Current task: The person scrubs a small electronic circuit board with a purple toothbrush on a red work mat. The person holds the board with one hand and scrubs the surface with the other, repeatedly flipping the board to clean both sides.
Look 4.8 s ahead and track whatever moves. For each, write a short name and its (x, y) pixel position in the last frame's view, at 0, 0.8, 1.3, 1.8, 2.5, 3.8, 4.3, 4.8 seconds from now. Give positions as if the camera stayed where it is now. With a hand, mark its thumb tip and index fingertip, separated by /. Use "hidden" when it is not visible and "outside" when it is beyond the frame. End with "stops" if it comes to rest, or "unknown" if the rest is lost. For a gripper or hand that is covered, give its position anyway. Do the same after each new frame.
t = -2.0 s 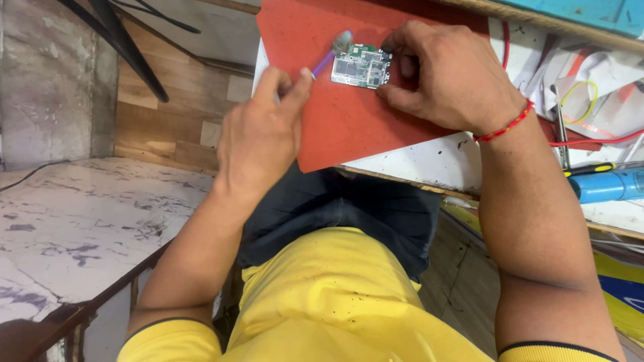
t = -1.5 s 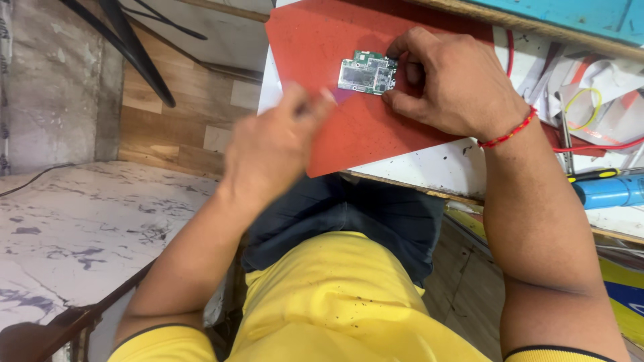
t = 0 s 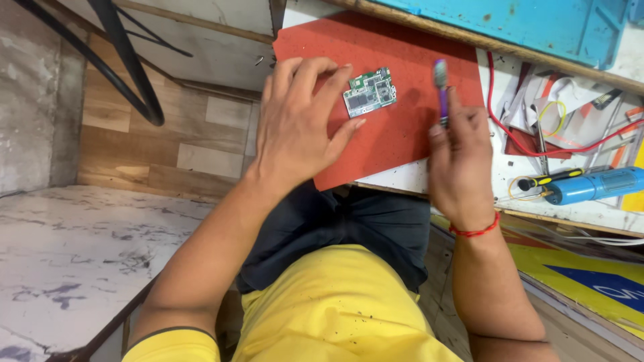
purple toothbrush: (444, 109) (407, 88) (400, 109) (378, 101) (397, 123) (389, 112) (393, 121) (399, 112)
small green circuit board: (369, 93) (379, 88) (379, 94) (387, 88) (388, 95) (391, 92) (387, 95) (384, 100)
left hand: (360, 122)/(352, 80) (363, 118)/(350, 92) (364, 121)/(351, 89) (364, 119)/(359, 97) (367, 122)/(358, 96) (363, 118)/(356, 69) (366, 121)/(359, 94) (362, 127)/(353, 102)
right hand: (442, 131)/(450, 97) (421, 119)/(401, 77) (422, 121)/(378, 93) (395, 139)/(387, 85) (418, 150)/(400, 112) (405, 133)/(382, 87) (420, 140)/(391, 94) (412, 139)/(393, 92)

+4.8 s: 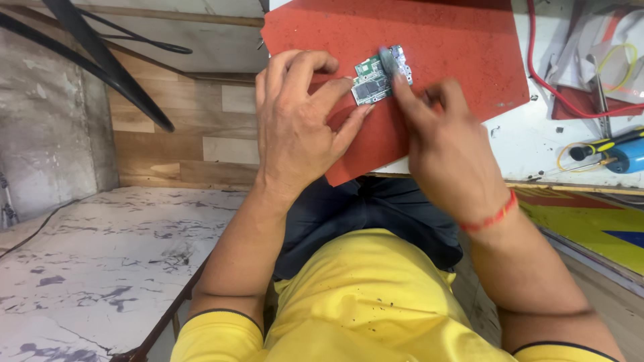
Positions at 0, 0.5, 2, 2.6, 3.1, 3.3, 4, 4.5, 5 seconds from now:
purple toothbrush: (399, 87) (397, 103) (393, 112) (415, 93) (419, 79) (413, 98) (352, 110) (333, 63) (326, 79)
small green circuit board: (381, 76) (377, 80) (380, 77) (378, 76) (377, 75) (380, 68) (380, 68) (382, 56) (375, 66)
left hand: (361, 111)/(346, 84) (360, 107)/(346, 75) (358, 113)/(345, 81) (356, 104)/(347, 57) (354, 100)/(343, 71) (355, 90)/(348, 71) (344, 129)/(352, 102) (314, 118)/(329, 75) (329, 126)/(333, 91)
right hand: (418, 116)/(390, 66) (424, 128)/(396, 86) (413, 132)/(377, 95) (429, 117)/(397, 69) (427, 114)/(411, 74) (416, 126)/(417, 78) (403, 92)/(388, 78) (397, 88)/(395, 40) (395, 84)/(395, 47)

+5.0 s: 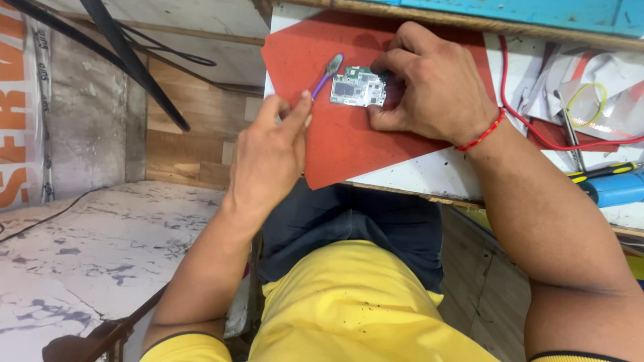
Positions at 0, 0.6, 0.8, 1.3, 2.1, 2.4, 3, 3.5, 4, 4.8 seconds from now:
purple toothbrush: (313, 96) (333, 118) (333, 122) (342, 118) (318, 99) (335, 118) (328, 119) (309, 108) (315, 84) (317, 112)
left hand: (312, 136)/(318, 106) (310, 140)/(323, 108) (303, 142)/(320, 112) (315, 142)/(330, 111) (304, 139)/(321, 108) (304, 139)/(322, 111) (299, 140)/(320, 121) (291, 116)/(317, 101) (288, 114)/(313, 97) (298, 127)/(318, 116)
right hand: (376, 105)/(377, 73) (372, 95)/(371, 58) (375, 99)/(369, 59) (371, 101)/(370, 62) (381, 105)/(378, 69) (385, 93)/(376, 60) (386, 92)/(370, 60) (388, 95)/(368, 65) (388, 97)/(366, 59) (386, 98)/(372, 64)

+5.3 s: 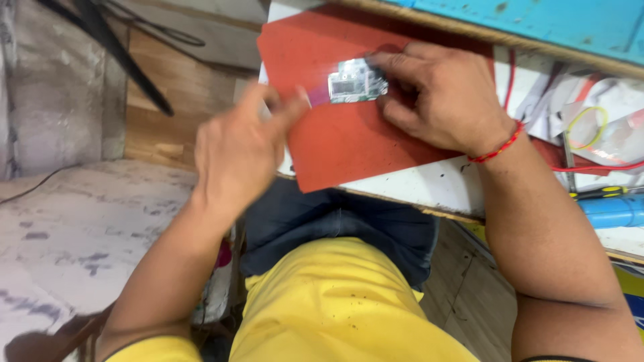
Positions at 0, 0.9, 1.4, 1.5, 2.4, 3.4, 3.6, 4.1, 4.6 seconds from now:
purple toothbrush: (308, 101) (296, 95) (305, 103) (296, 93) (303, 81) (306, 88) (307, 89) (313, 108) (311, 107)
left hand: (283, 116)/(306, 94) (282, 115)/(302, 94) (278, 119)/(297, 101) (279, 122)/(304, 106) (283, 117)/(308, 98) (285, 119)/(309, 101) (285, 116)/(309, 99) (283, 129)/(312, 107) (285, 117)/(305, 97)

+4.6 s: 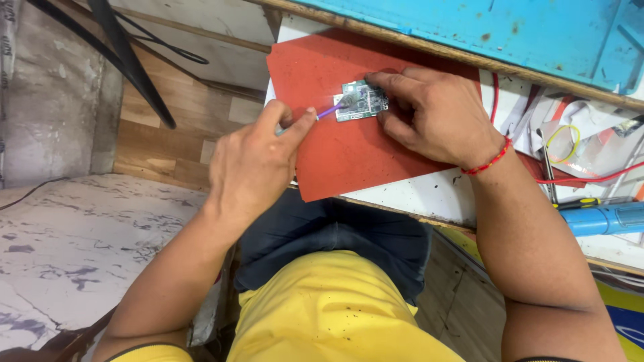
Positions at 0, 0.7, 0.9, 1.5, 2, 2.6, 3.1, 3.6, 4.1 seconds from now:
purple toothbrush: (318, 117) (321, 116) (327, 132) (304, 105) (312, 116) (315, 123) (320, 108) (323, 92) (328, 95)
left hand: (293, 125)/(312, 107) (295, 126)/(312, 112) (296, 132)/(320, 117) (283, 135)/(309, 116) (289, 142)/(312, 123) (291, 139)/(312, 118) (301, 133)/(319, 111) (300, 122)/(323, 98) (310, 125)/(327, 111)

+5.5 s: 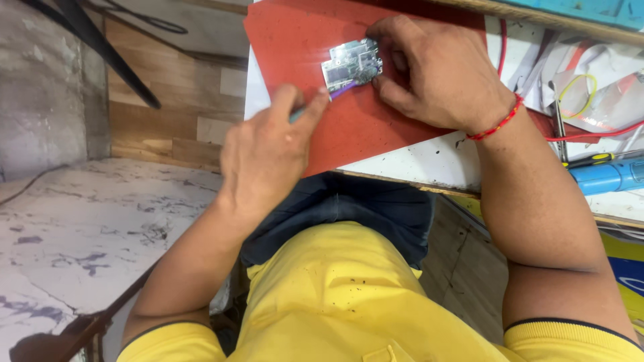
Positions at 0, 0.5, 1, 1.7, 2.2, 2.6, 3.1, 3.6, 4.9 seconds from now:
purple toothbrush: (330, 97) (328, 93) (329, 98) (325, 105) (324, 108) (298, 86) (289, 87) (460, 124) (358, 122)
small green circuit board: (352, 65) (349, 62) (352, 67) (351, 71) (352, 69) (357, 68) (333, 61) (329, 81) (324, 92)
left hand: (293, 110)/(317, 84) (291, 111)/(314, 88) (287, 113)/(312, 89) (290, 112)/(313, 87) (288, 116)/(312, 90) (272, 117)/(295, 90) (280, 120)/(273, 95) (377, 182)/(379, 162) (344, 143)/(299, 79)
right hand: (383, 77)/(380, 37) (382, 76)/(379, 36) (385, 77)/(379, 35) (384, 78)/(377, 37) (388, 77)/(380, 35) (383, 78)/(375, 36) (365, 86)/(361, 34) (470, 106)/(437, 108) (389, 151)/(348, 114)

